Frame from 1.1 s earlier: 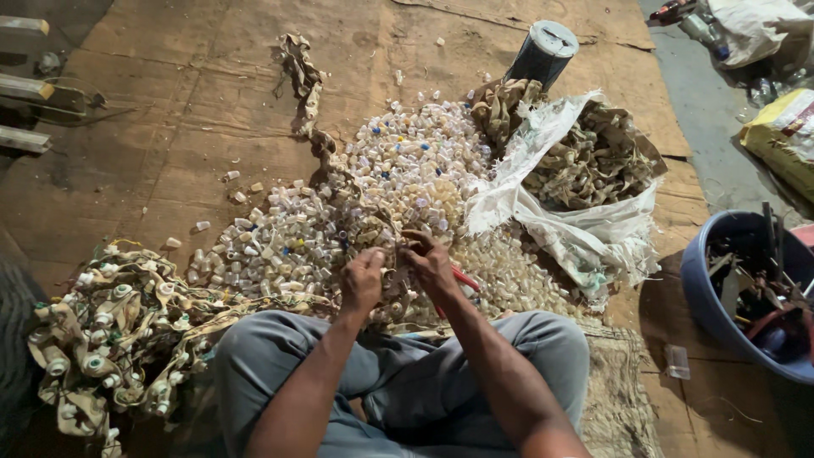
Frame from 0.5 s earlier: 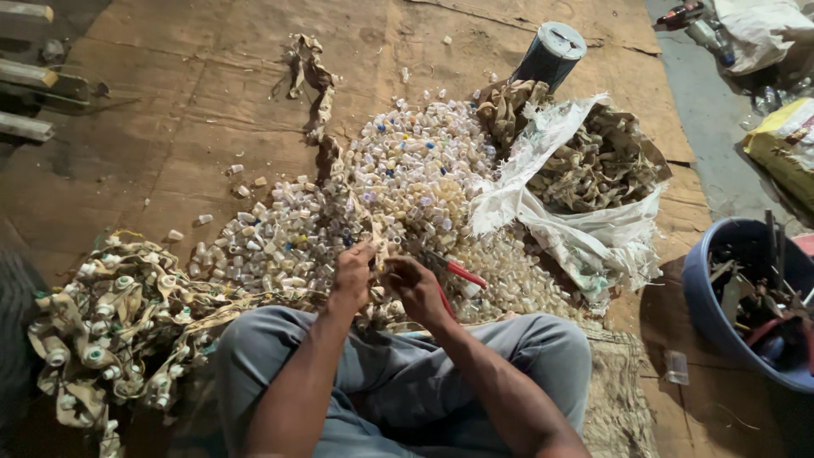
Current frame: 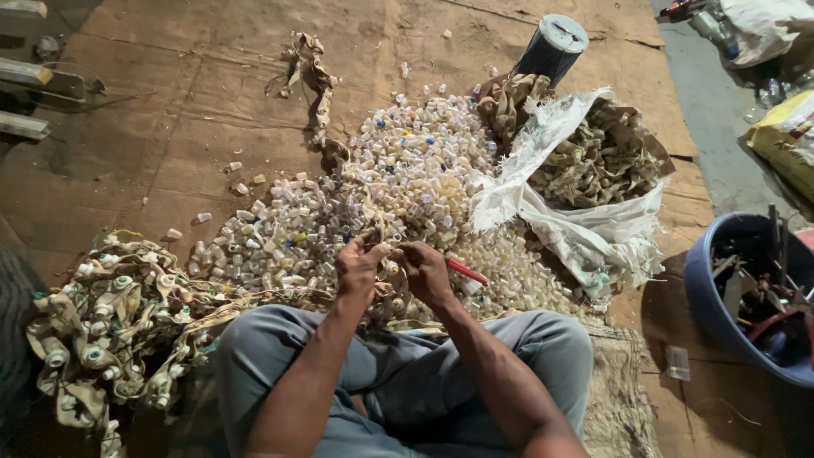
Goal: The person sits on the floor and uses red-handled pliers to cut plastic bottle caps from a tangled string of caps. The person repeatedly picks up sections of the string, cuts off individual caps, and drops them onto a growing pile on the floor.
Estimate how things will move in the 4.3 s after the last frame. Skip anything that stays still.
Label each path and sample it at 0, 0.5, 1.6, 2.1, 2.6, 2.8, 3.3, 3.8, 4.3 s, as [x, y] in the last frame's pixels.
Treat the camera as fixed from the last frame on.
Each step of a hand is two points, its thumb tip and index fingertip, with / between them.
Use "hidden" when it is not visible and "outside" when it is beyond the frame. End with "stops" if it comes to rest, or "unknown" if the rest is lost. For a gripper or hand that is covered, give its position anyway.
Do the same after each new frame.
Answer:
red-handled pliers: [454, 267] [442, 283] [428, 233] [427, 235] [421, 244] [440, 223] [387, 264] stops
tangled beige strip of bottle caps: [357, 214] [357, 212] [350, 213] [345, 208] stops
left hand: [384, 248]/[376, 242] [377, 241]/[371, 229] [357, 229]/[351, 225] [348, 232]/[339, 224] [345, 231]/[340, 224] [343, 227]/[341, 227] [334, 223]/[338, 236] [345, 226]/[349, 240] [347, 229]/[349, 244]
right hand: [396, 255]/[396, 251] [439, 259]/[449, 248] [434, 277]/[429, 261] [402, 283]/[415, 274] [400, 297]/[407, 274] [439, 273]/[436, 264] [406, 288]/[401, 281] [404, 283]/[402, 276] [395, 285]/[403, 269]

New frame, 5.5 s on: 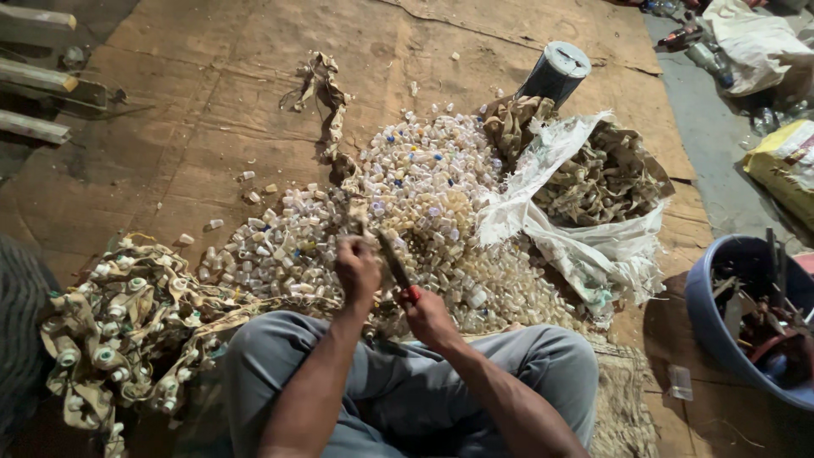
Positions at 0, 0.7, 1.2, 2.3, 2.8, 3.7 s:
red-handled pliers: [398, 272] [419, 251] [428, 266] [423, 295] [422, 281] [424, 248]
tangled beige strip of bottle caps: [356, 214] [359, 215] [361, 220] [378, 230] [366, 226] [356, 223]
left hand: [361, 236]/[362, 239] [365, 235]/[366, 241] [363, 249]/[369, 239] [401, 258]/[403, 253] [384, 247]/[388, 247] [363, 248]/[372, 249]
right hand: [405, 299]/[405, 306] [413, 280]/[406, 274] [433, 290]/[430, 284] [417, 258]/[410, 257] [435, 293]/[445, 281] [416, 269]/[412, 271]

